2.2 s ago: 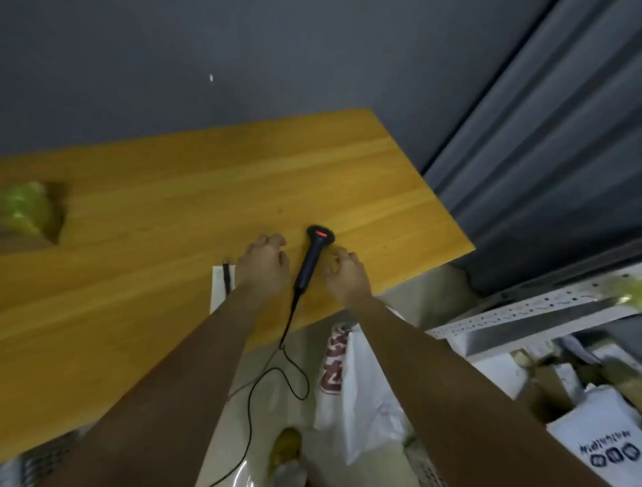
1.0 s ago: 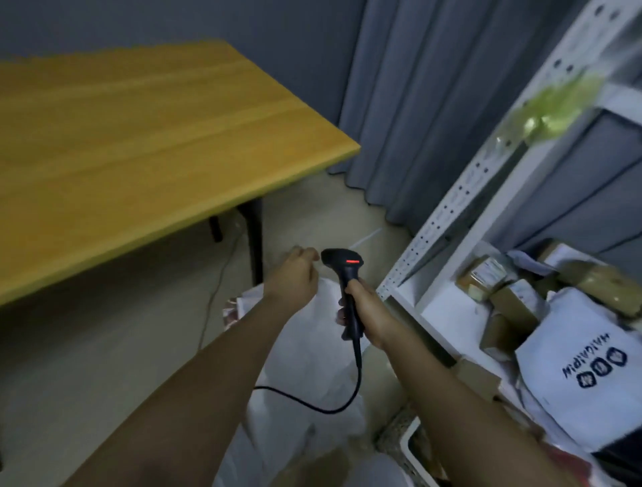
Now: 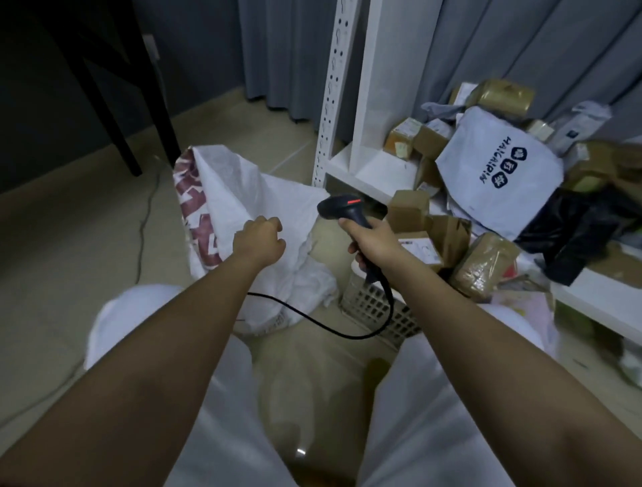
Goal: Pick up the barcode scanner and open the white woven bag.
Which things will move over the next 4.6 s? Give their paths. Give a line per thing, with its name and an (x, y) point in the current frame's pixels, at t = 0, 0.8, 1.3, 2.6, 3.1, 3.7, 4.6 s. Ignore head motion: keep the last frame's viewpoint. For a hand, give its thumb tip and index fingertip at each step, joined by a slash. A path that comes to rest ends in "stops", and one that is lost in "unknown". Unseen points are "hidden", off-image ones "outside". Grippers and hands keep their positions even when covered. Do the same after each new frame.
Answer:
black barcode scanner: (356, 226) (325, 246) (325, 232) (303, 109) outside (335, 116) (329, 139)
white woven bag: (251, 231) (233, 227) (236, 237) (234, 234) (290, 156) (266, 200) (258, 205)
left hand: (281, 238)/(276, 225) (263, 274)/(260, 255) (216, 173)/(215, 172) (222, 151)/(218, 132) outside (239, 118)/(225, 112) (243, 114)/(237, 124)
right hand: (342, 218)/(346, 230) (317, 246)/(318, 249) (314, 235)/(315, 236) (294, 134)/(299, 120) outside (320, 125)/(328, 125) (305, 154)/(323, 145)

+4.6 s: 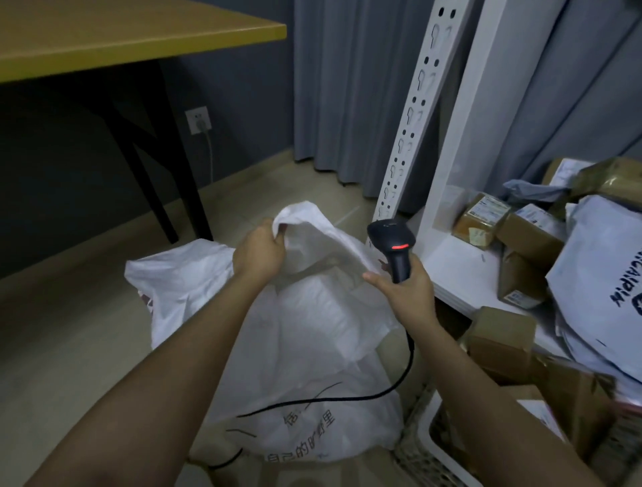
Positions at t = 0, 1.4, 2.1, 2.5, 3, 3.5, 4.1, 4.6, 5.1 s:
black barcode scanner: (396, 256) outside (383, 252) (360, 244) (361, 263) (388, 272) (397, 303) (447, 396) (418, 368)
white woven bag: (291, 326) (299, 309) (264, 326) (245, 315) (246, 332) (267, 309) (255, 344) (288, 387) (296, 327)
left hand: (282, 218)/(274, 226) (175, 31)/(185, 27) (263, 244)/(249, 214) (290, 319)/(281, 302) (277, 352)/(280, 348) (259, 285)/(266, 278) (263, 326)/(256, 315) (241, 370)/(244, 371) (253, 353)/(238, 348)
right hand: (361, 274)/(386, 258) (631, 62)/outside (355, 255)/(370, 257) (333, 252)/(355, 248) (337, 266)/(353, 266) (353, 270)/(378, 270) (375, 331)/(392, 303) (424, 419)/(441, 399) (402, 387)/(415, 371)

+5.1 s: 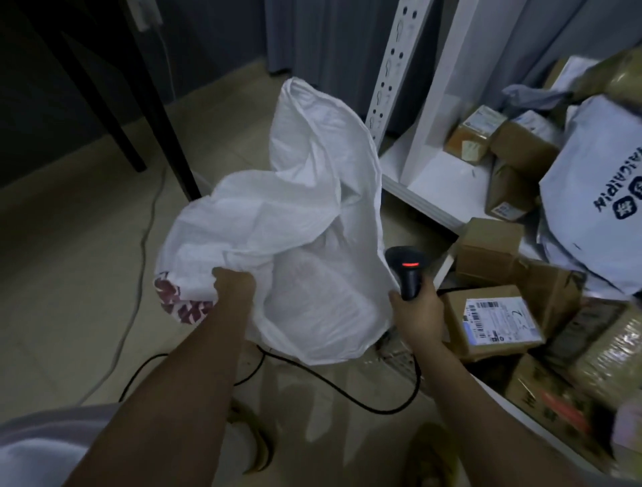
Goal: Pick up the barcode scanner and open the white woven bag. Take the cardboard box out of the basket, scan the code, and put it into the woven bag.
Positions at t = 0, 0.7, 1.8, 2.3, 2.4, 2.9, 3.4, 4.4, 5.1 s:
black barcode scanner: (409, 276) (554, 356) (590, 357) (559, 402) (558, 398) (552, 394) (524, 318) (443, 270) (386, 217)
white woven bag: (286, 246) (281, 259) (281, 259) (281, 259) (281, 259) (281, 259) (281, 259) (292, 276) (290, 245)
cardboard box with blue-edged label: (494, 321) (494, 321) (492, 305) (446, 309) (445, 307) (441, 307) (405, 290) (371, 273) (328, 220)
left hand: (244, 274)/(227, 270) (376, 287)/(370, 252) (483, 341)/(479, 273) (435, 358)/(435, 287) (435, 357)/(436, 287) (434, 359)/(433, 288) (408, 368)/(376, 266) (291, 233)/(281, 239) (165, 235)/(152, 210)
right hand: (394, 293)/(407, 279) (516, 361)/(527, 370) (556, 360)/(566, 369) (520, 406)/(541, 416) (519, 403)/(531, 412) (517, 404)/(523, 406) (491, 312)/(492, 310) (407, 269)/(424, 273) (353, 210)/(373, 224)

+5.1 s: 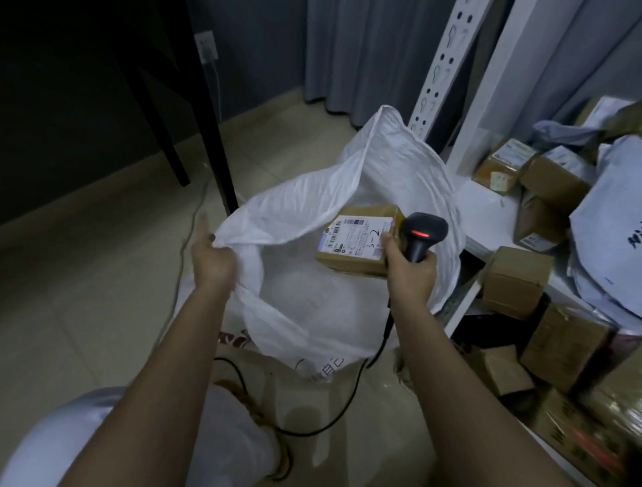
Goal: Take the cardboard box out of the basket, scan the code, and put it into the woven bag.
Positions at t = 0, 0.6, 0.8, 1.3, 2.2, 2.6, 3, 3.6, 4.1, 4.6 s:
black barcode scanner: (418, 241) (405, 230) (404, 219) (418, 275) outside (633, 344) (619, 337) outside outside outside
white woven bag: (321, 261) (326, 270) (326, 269) (320, 276) (290, 263) stops
cardboard box with blue-edged label: (358, 240) (346, 235) (349, 225) (295, 240) stops
cardboard box marked 4-3: (516, 282) (516, 282) (516, 282) (516, 282) (525, 277) (513, 266) (510, 287) (510, 293) (499, 278) (448, 267)
left hand: (217, 245)/(207, 222) (284, 221)/(277, 228) (228, 199)/(239, 207) (233, 200)/(220, 202) (573, 292)/(506, 249) (541, 276)/(480, 242) (527, 341)/(500, 256) (572, 293)/(473, 265) (497, 321)/(463, 269) (466, 318)/(422, 248)
right hand: (388, 233)/(405, 247) (375, 227)/(389, 237) (372, 218)/(390, 226) (394, 280)/(405, 287) (630, 360)/outside (598, 347)/(616, 347) (606, 316)/(588, 321) (584, 346)/(604, 323) (611, 352)/outside (578, 420)/(624, 471)

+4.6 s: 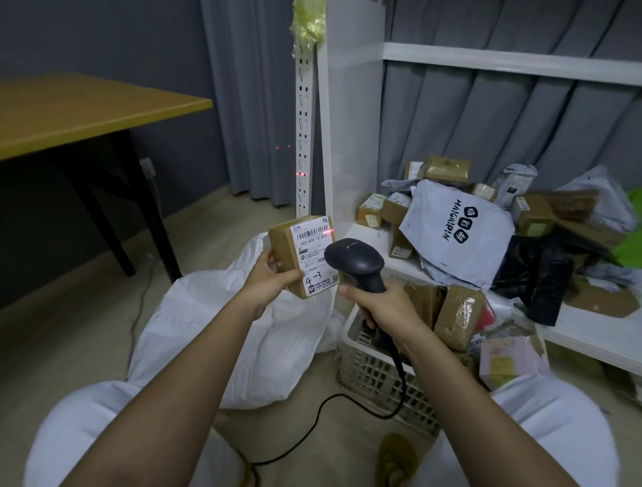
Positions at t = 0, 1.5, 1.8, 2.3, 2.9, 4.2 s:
black barcode scanner: (363, 273) (337, 282) (329, 280) (307, 275) (290, 243) (427, 314)
cardboard box marked 4-3: (304, 255) (309, 287) (304, 289) (284, 286) (274, 260) (239, 294)
left hand: (304, 270)/(282, 245) (265, 300)/(269, 292) (248, 303)/(251, 298) (184, 255)/(189, 253) (182, 266)/(191, 253) (335, 300)/(344, 293)
right hand: (342, 288)/(360, 301) (315, 279)/(329, 285) (308, 276)/(320, 283) (285, 273)/(296, 282) (267, 243)/(284, 250) (413, 322)/(417, 323)

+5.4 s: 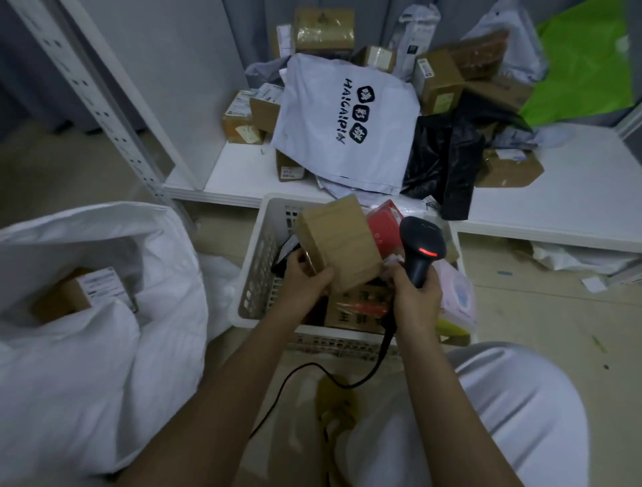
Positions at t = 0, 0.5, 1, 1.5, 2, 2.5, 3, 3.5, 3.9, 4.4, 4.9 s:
black barcode scanner: (418, 256) (299, 288) (212, 332) (157, 390) (172, 363) (189, 311) (324, 265) (389, 240) (371, 247) (288, 325) (214, 309)
tape-wrapped cardboard box: (338, 244) (241, 296) (147, 322) (125, 319) (117, 323) (108, 273) (146, 294) stops
printed cardboard box with 2009 sticker: (328, 243) (328, 243) (328, 243) (328, 243) (328, 243) (328, 243) (328, 243) (330, 245) (303, 257) (224, 324) (147, 345)
left hand: (341, 264)/(307, 243) (207, 338)/(204, 318) (94, 374)/(101, 349) (75, 377)/(47, 355) (75, 371)/(42, 358) (65, 296)/(35, 255) (226, 283)/(218, 264) (347, 225)/(306, 218) (316, 279)/(288, 238) (238, 370)/(240, 327) (62, 356)/(95, 331)
right hand: (394, 261)/(402, 259) (247, 305)/(275, 279) (176, 361)/(188, 345) (113, 435)/(154, 439) (133, 402)/(162, 394) (162, 333)/(177, 334) (302, 279)/(308, 286) (364, 244)/(371, 244) (347, 243)/(353, 245) (250, 310)/(256, 315) (165, 358)/(201, 309)

